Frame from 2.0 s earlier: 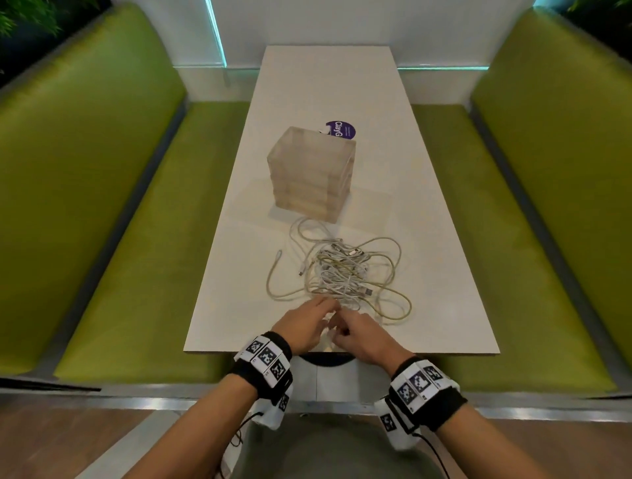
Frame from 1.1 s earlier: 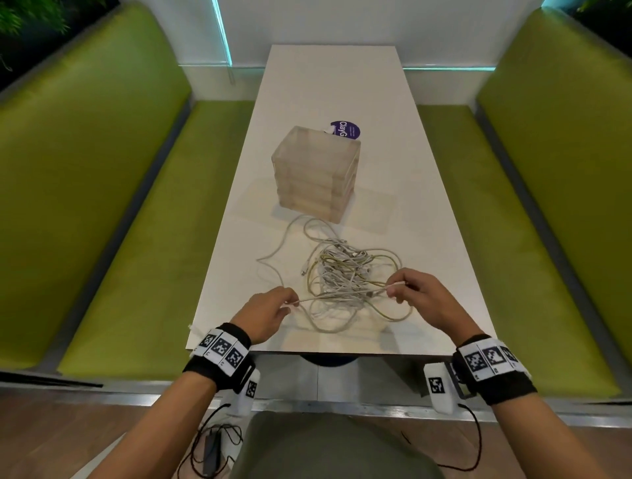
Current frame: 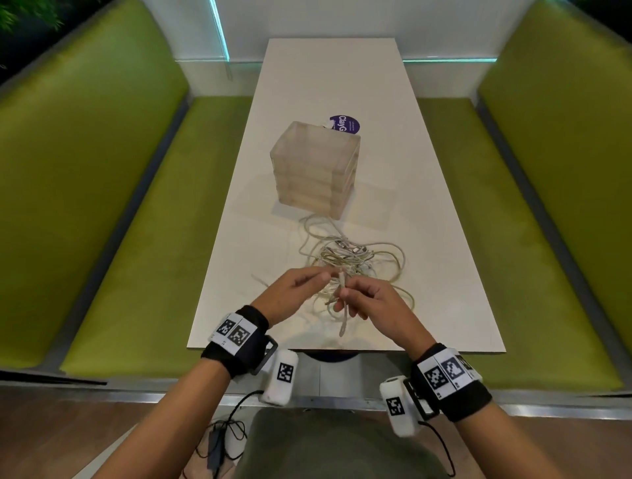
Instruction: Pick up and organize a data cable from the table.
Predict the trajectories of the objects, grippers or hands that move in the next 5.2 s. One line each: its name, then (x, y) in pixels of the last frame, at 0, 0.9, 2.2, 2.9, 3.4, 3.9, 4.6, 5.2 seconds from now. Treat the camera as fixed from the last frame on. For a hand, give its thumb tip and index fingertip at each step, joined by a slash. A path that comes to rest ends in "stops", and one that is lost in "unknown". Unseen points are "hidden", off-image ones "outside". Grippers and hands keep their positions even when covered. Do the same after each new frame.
tangle of white and yellowish cables: (351, 260) (345, 267) (361, 262) (367, 263) (368, 264) (368, 265) (367, 268) (358, 275)
white data cable bunch: (341, 291) (268, 263) (309, 268) (302, 254) (291, 250) (290, 257) (287, 261) (263, 248)
left hand: (329, 277)/(344, 270) (257, 228)/(268, 242) (333, 275)/(323, 275) (317, 254)/(318, 240) (310, 243)/(293, 264) (312, 245)/(291, 272) (310, 254)/(309, 264) (280, 239)/(281, 257)
right hand: (340, 292)/(339, 301) (350, 258)/(349, 264) (327, 259)/(322, 262) (320, 267)/(314, 266) (329, 261)/(330, 266) (327, 265)/(316, 258) (315, 272)/(316, 261) (334, 259)/(324, 243)

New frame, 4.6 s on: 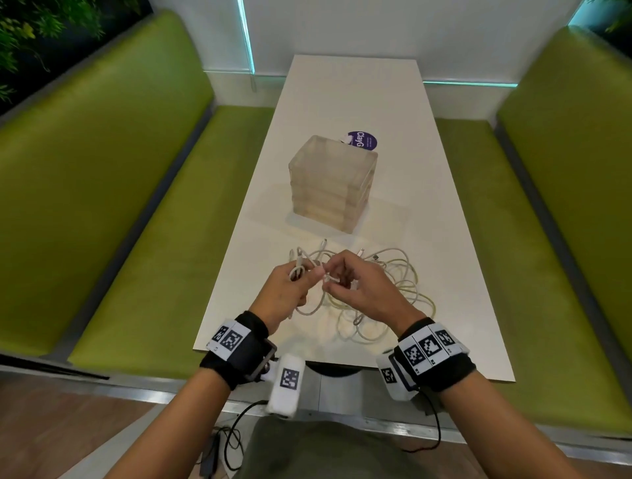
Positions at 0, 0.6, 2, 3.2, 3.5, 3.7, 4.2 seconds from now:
white data cable bunch: (298, 272) (276, 257) (296, 318) (280, 298) (268, 306) (263, 313) (283, 306)
left hand: (322, 266)/(320, 276) (293, 249)/(294, 268) (307, 293)/(309, 309) (283, 270)/(290, 277) (272, 283)/(277, 286) (268, 291)/(276, 299) (272, 274)/(289, 276)
right hand: (326, 284)/(327, 273) (345, 273)/(336, 256) (365, 418)/(370, 412) (335, 340)/(327, 335) (295, 296)/(294, 283) (297, 302)/(301, 301) (317, 322)/(310, 322)

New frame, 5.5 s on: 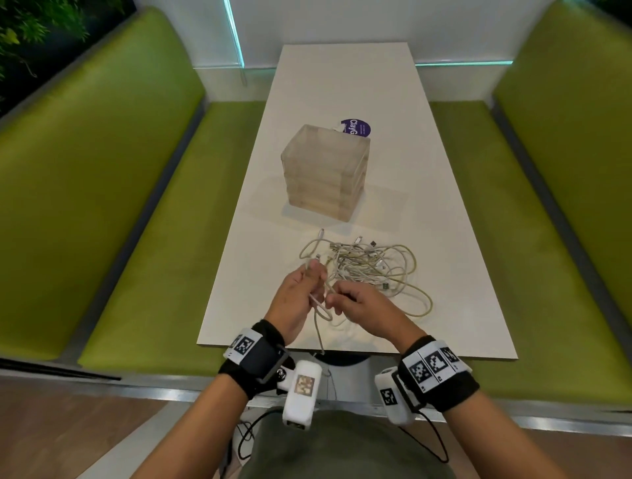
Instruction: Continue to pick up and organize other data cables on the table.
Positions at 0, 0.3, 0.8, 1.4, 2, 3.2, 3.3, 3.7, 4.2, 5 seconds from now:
tangle of white and yellowish cables: (367, 267) (364, 270) (356, 265) (355, 264) (352, 273) (346, 269) (345, 269) (361, 267) stops
white data cable bunch: (318, 298) (274, 275) (327, 280) (290, 265) (304, 260) (300, 268) (296, 268) (320, 311) (298, 297) (314, 304)
left hand: (315, 257)/(327, 279) (250, 226)/(267, 246) (354, 276)/(346, 288) (305, 242)/(307, 259) (317, 229)/(318, 244) (318, 253)/(308, 268) (310, 255)/(301, 268) (338, 319)/(320, 322) (300, 262)/(309, 274) (317, 282)/(318, 284)
right hand: (328, 296)/(332, 309) (369, 291)/(368, 303) (348, 277)/(352, 288) (364, 272)/(358, 276) (371, 276)/(362, 280) (368, 266)/(361, 258) (367, 264)/(362, 257) (350, 306)/(343, 304) (345, 334)/(342, 332) (310, 336)/(305, 323)

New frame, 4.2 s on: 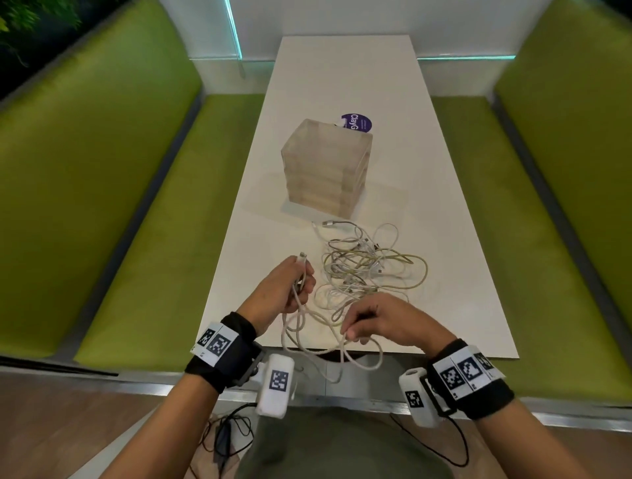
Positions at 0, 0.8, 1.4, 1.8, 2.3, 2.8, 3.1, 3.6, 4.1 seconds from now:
tangle of white and yellowish cables: (362, 265) (362, 265) (362, 265) (362, 265) (358, 269) (362, 260) (363, 260) (365, 263) (352, 274)
white data cable bunch: (299, 296) (315, 304) (294, 303) (313, 293) (294, 297) (321, 300) (329, 300) (326, 303) (267, 262)
left hand: (302, 261)/(311, 273) (319, 281)/(321, 284) (303, 265)/(301, 282) (321, 275)/(321, 269) (295, 277)/(306, 289) (327, 282)/(336, 284) (333, 283)/(345, 286) (327, 283)/(339, 282) (253, 229)/(266, 239)
right hand: (347, 334)/(344, 332) (312, 336)/(306, 323) (332, 364)/(346, 371) (319, 325)/(314, 335) (362, 312)/(361, 302) (353, 295)/(355, 281) (341, 290)/(343, 289) (330, 298)/(340, 291) (385, 269)/(380, 281)

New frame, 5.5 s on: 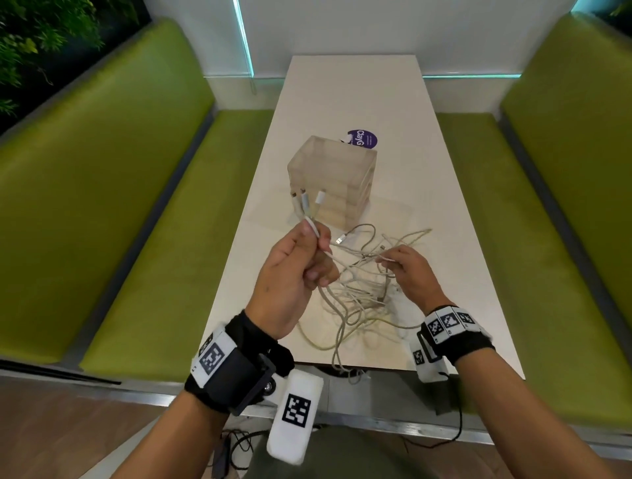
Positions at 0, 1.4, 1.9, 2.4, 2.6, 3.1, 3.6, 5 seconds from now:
white data cable bunch: (318, 259) (302, 256) (352, 270) (334, 266) (324, 255) (330, 267) (355, 285) (329, 275)
left hand: (309, 221)/(326, 249) (313, 232)/(318, 247) (361, 269)/(356, 269) (346, 260)/(341, 267) (333, 246)/(329, 258) (343, 263)/(341, 273) (377, 274)/(371, 296) (339, 264)/(340, 276)
right hand: (384, 264)/(376, 261) (385, 271)/(371, 264) (370, 268)/(359, 269) (370, 273)/(366, 273) (387, 276)/(381, 276) (373, 277)/(355, 267) (360, 268)/(353, 251) (366, 280)/(364, 270)

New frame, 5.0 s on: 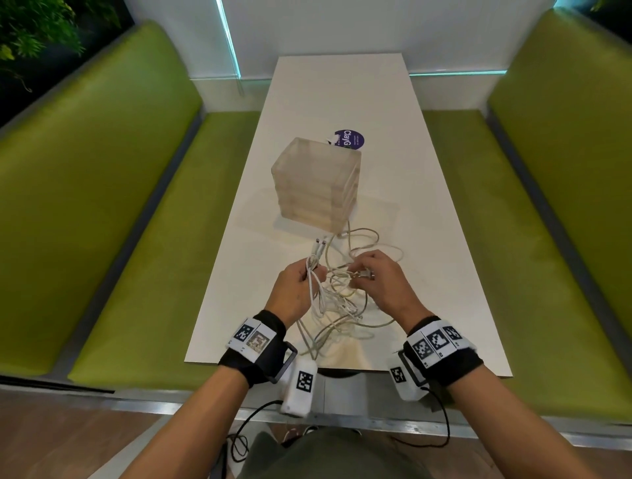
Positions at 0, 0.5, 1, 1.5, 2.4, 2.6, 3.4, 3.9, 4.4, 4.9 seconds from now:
tangle of white and yellowish cables: (346, 288) (344, 290) (344, 288) (355, 275) (349, 285) (349, 285) (349, 285) (350, 279) (350, 277) (343, 267)
white data cable bunch: (312, 278) (302, 279) (296, 275) (306, 300) (273, 299) (271, 301) (248, 303) (234, 321) (262, 317) (222, 296)
left hand: (323, 267)/(323, 280) (323, 259)/(315, 273) (315, 255)/(308, 270) (323, 291)/(326, 293) (281, 278)/(285, 297) (287, 281)/(284, 294) (252, 278)/(260, 296) (238, 295)/(250, 307) (266, 288)/(280, 290) (214, 266)/(221, 271)
right hand: (351, 282)/(349, 272) (346, 273)/(347, 257) (355, 265)/(352, 247) (311, 299)/(320, 254) (328, 387)/(324, 374) (333, 356)/(328, 335) (318, 322)/(309, 321) (304, 323)/(299, 316) (288, 335)/(276, 322) (328, 314)/(326, 324)

